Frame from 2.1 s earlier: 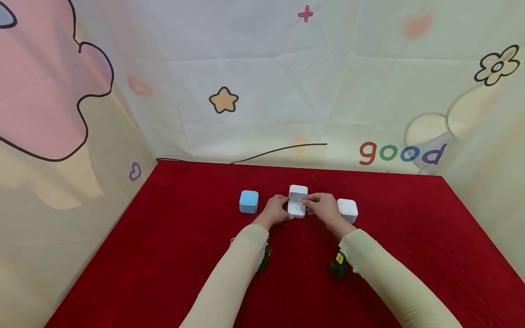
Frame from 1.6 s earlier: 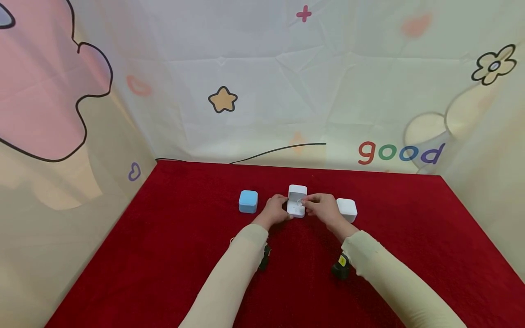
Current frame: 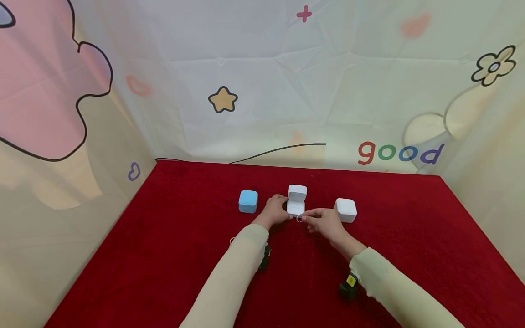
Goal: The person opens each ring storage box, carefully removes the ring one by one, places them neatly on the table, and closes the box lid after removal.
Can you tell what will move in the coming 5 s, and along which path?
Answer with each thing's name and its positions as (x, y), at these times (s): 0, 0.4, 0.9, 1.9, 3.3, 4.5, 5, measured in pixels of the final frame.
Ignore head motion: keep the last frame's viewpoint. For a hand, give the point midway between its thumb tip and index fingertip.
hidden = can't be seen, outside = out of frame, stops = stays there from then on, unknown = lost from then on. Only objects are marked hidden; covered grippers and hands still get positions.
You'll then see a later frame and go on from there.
silver ring: (299, 219) (298, 223) (297, 227) (294, 234) (292, 238) stops
right hand: (302, 215) (301, 218) (298, 223) (296, 229) stops

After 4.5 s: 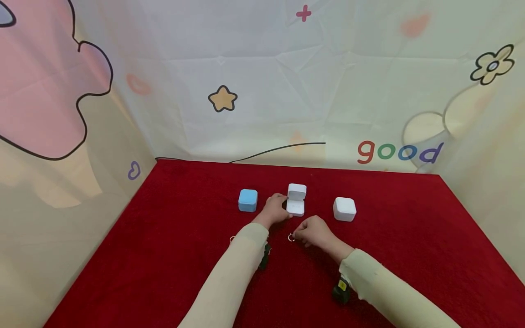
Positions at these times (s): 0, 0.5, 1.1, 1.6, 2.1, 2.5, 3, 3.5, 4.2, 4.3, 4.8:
right hand: (294, 233) (294, 231) (298, 215) (307, 197) (311, 186) (309, 184) (305, 184) (301, 186) stops

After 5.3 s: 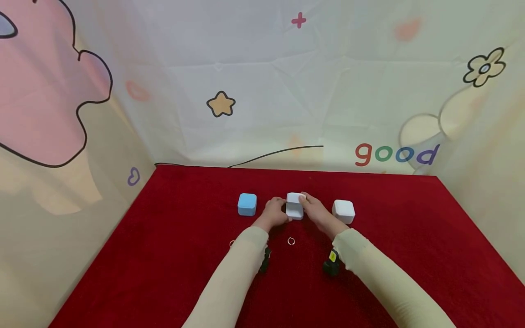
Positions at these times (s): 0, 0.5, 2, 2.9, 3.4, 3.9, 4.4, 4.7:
right hand: (301, 192) (301, 194) (298, 200) (298, 203) (298, 202) (299, 201) stops

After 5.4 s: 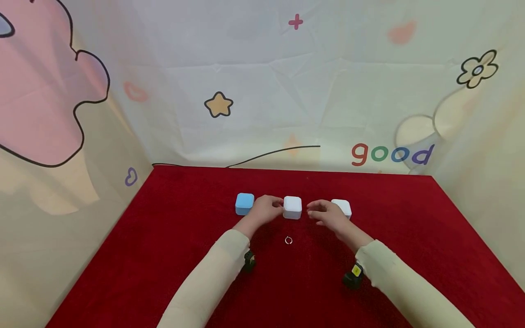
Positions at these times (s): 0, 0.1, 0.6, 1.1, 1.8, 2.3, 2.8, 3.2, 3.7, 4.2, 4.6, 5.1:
left hand: (286, 202) (286, 202) (289, 204) (306, 204) (325, 204) (332, 206) (331, 208) stops
right hand: (308, 207) (309, 207) (317, 210) (328, 206) (343, 198) (346, 201) (342, 204) stops

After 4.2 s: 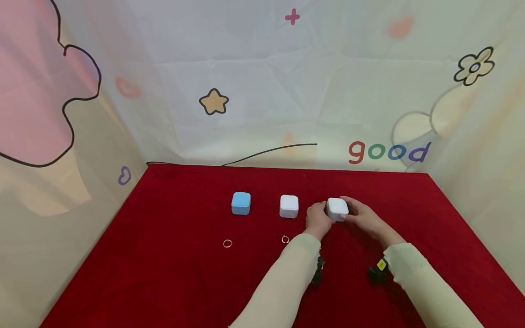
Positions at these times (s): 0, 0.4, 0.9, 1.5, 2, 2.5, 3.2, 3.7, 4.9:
right hand: (336, 204) (336, 204) (337, 203) (336, 202) (336, 200) (335, 197) (337, 195) (338, 194) (336, 190)

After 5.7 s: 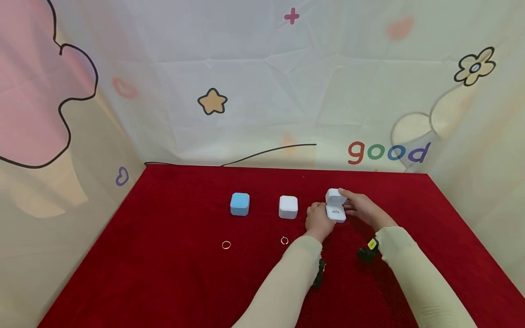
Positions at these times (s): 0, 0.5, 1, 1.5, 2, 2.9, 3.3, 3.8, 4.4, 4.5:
right hand: (336, 189) (343, 188) (347, 186) (350, 189) (344, 197) (340, 204) (339, 205) (337, 206) stops

